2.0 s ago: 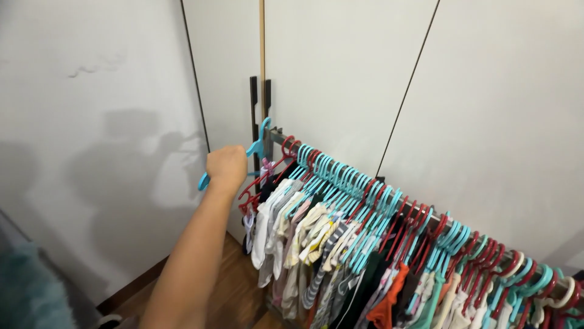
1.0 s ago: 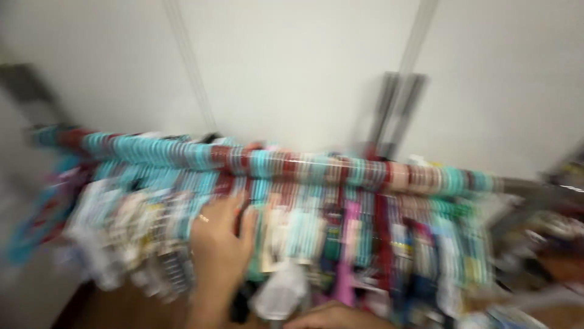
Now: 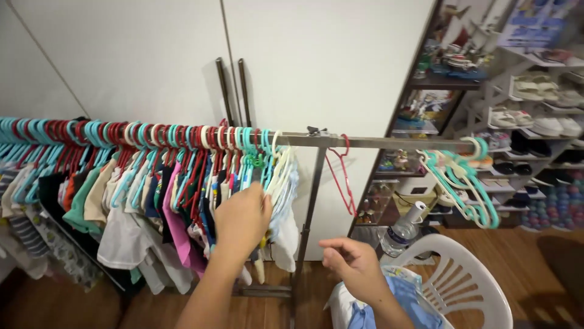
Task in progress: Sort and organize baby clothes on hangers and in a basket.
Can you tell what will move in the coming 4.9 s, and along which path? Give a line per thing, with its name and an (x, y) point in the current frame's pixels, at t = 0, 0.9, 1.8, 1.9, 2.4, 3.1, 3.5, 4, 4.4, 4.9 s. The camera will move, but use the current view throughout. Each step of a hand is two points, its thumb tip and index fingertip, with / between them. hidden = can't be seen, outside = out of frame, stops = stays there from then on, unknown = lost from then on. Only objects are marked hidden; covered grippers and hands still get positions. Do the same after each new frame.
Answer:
cream plastic hanger: (278, 164) (324, 290) (384, 273) (386, 269) (398, 255) (387, 255) (384, 255) (422, 249) (448, 255) (436, 266)
white baby garment with light blue trim: (286, 210) (292, 328) (344, 319) (345, 315) (360, 304) (347, 289) (351, 303) (361, 296) (378, 300) (376, 269)
left hand: (269, 197)/(259, 200) (277, 315)/(279, 310) (340, 291)/(341, 285) (333, 288)/(335, 280) (342, 281)/(340, 273) (340, 259)/(337, 254) (339, 263)/(334, 258) (355, 270)/(355, 262) (380, 282)/(376, 282) (378, 258)/(376, 263)
right hand: (329, 252)/(321, 247) (342, 281)/(344, 246) (389, 270)/(393, 239) (394, 265)/(395, 234) (401, 250)/(410, 223) (386, 254)/(393, 227) (385, 254)/(390, 225) (399, 237)/(404, 218) (432, 239)/(422, 220) (427, 241)/(426, 236)

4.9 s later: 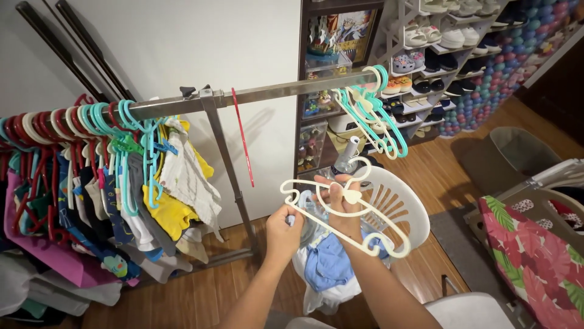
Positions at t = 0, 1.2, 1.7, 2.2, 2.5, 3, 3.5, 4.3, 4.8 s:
cream plastic hanger: (348, 208) (342, 129) (342, 122) stops
white baby garment with light blue trim: (306, 219) (325, 224) (344, 221) (347, 252) (350, 233) (338, 255) stops
light blue plastic hanger: (151, 160) (151, 160) (151, 160) hidden hidden hidden (136, 148) (126, 150) (151, 177)
white baby cloth with small print: (190, 180) (190, 180) (190, 180) (190, 180) (190, 180) (190, 180) (188, 182) (187, 221) (187, 225)
blue clothespin: (168, 148) (168, 148) (168, 148) (168, 148) hidden hidden hidden (172, 156) (190, 186)
left hand: (301, 211)/(300, 217) (308, 215)/(305, 221) (326, 219)/(329, 216) (303, 229)/(306, 223) (329, 199)/(325, 188) (251, 218)/(249, 209) (147, 185)/(137, 187) (107, 175)/(106, 176) (87, 220)/(100, 213)
right hand: (339, 185)/(341, 178) (361, 144)/(353, 139) (341, 234)/(338, 227) (364, 263)/(360, 266) (384, 228)/(383, 232) (330, 235)/(327, 237) (241, 239)/(236, 236) (164, 166)/(160, 145) (180, 176)/(178, 168)

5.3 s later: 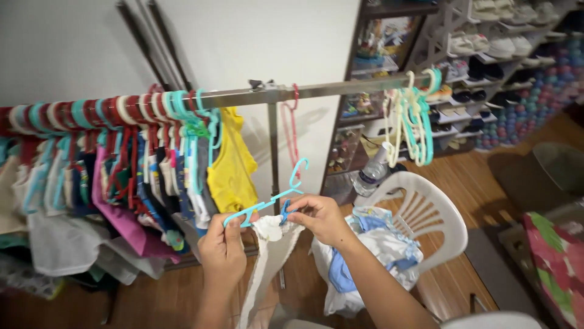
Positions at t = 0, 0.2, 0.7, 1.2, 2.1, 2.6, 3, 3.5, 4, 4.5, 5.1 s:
light blue plastic hanger: (271, 201) (285, 199) (273, 189) (257, 171) (308, 192) (327, 202) (316, 216) (250, 141) (237, 163) (248, 123) (257, 125)
white baby cloth with small print: (271, 251) (285, 247) (274, 239) (259, 209) (311, 228) (322, 231) (325, 248) (320, 224) (318, 233) (309, 229) (325, 248)
blue clothespin: (286, 212) (305, 214) (330, 206) (284, 206) (329, 208) (343, 207) (352, 207) (343, 197) (332, 197) (323, 197) (339, 213)
left hand: (235, 217)/(241, 217) (252, 215)/(257, 214) (235, 215)/(238, 216) (218, 205)/(221, 207) (282, 206)/(286, 207) (298, 216)/(301, 218) (281, 217)/(286, 221) (217, 170)/(217, 166) (197, 178)/(195, 186) (236, 142)/(227, 158) (273, 201)/(255, 186)
right hand: (291, 219)/(289, 212) (310, 218)/(314, 198) (321, 203)/(320, 198) (267, 210)/(270, 200) (314, 203)/(314, 192) (333, 192)/(339, 177) (342, 223)/(329, 213) (324, 197)/(322, 197) (311, 196)/(307, 192) (302, 195)/(296, 195) (320, 221)/(317, 209)

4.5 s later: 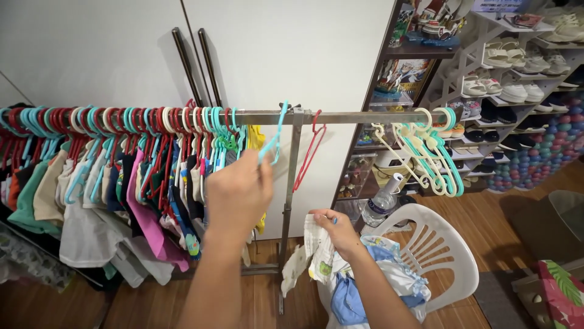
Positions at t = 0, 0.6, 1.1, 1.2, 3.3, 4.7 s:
light blue plastic hanger: (274, 142) (294, 164) stops
white baby cloth with small print: (317, 251) (331, 272) (370, 314) (377, 317) hidden (371, 283)
blue clothespin: (334, 220) (350, 237) (411, 291) (423, 297) hidden outside
pink clothespin: hidden hidden hidden hidden (404, 134) outside
left hand: (267, 158)/(258, 171) (288, 218)/(272, 201) (333, 291)/(334, 292) (346, 300)/(347, 296) (377, 226)/(374, 212) outside
right hand: (315, 216)/(309, 215) (331, 243)/(328, 231) (400, 298)/(398, 289) (407, 303)/(405, 294) (385, 153)/(387, 144) outside

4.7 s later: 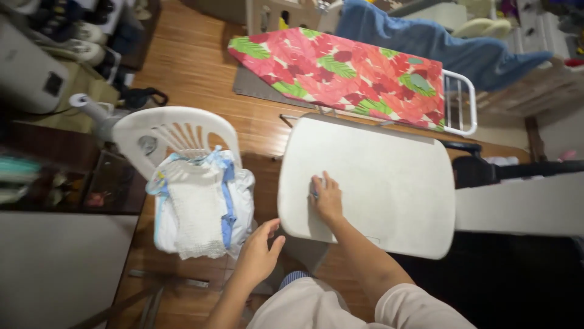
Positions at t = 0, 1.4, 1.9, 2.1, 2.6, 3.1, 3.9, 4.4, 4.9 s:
blue clothespin: (314, 194) hidden hidden hidden hidden hidden hidden (321, 210) hidden
pink clothespin: (319, 183) hidden hidden hidden hidden hidden (316, 200) (316, 200) hidden
yellow sleeveless baby top: hidden outside outside outside outside outside outside (230, 305) (192, 233)
left hand: (282, 239)/(276, 221) outside outside outside outside outside outside (185, 310)/(180, 307) (140, 224)/(120, 216)
right hand: (313, 196)/(315, 176) outside unknown

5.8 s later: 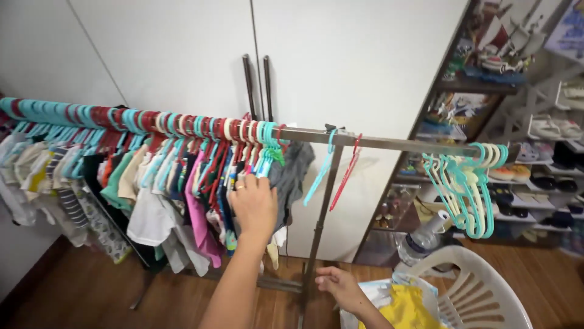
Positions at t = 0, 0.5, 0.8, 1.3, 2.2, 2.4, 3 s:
red plastic hanger: (281, 137) (294, 140) (300, 141) (333, 178) (401, 254) (412, 252) (410, 212)
gray baby shorts: (292, 178) (289, 183) (283, 197) (267, 307) (355, 286) (366, 299) (352, 267)
green clothespin: (275, 154) (285, 153) (287, 155) (296, 257) (392, 265) (411, 266) hidden
left hand: (274, 189)/(264, 185) (277, 185)/(268, 181) (268, 189)/(259, 189) (266, 274)/(259, 270) (349, 267)/(345, 261) (364, 279)/(360, 272) (336, 280)/(331, 275)
right hand: (322, 280)/(318, 272) (310, 279)/(306, 267) (318, 254)/(318, 234) (298, 265)/(292, 237) (410, 266)/(412, 261) (392, 255)/(390, 255) (413, 181)/(402, 192)

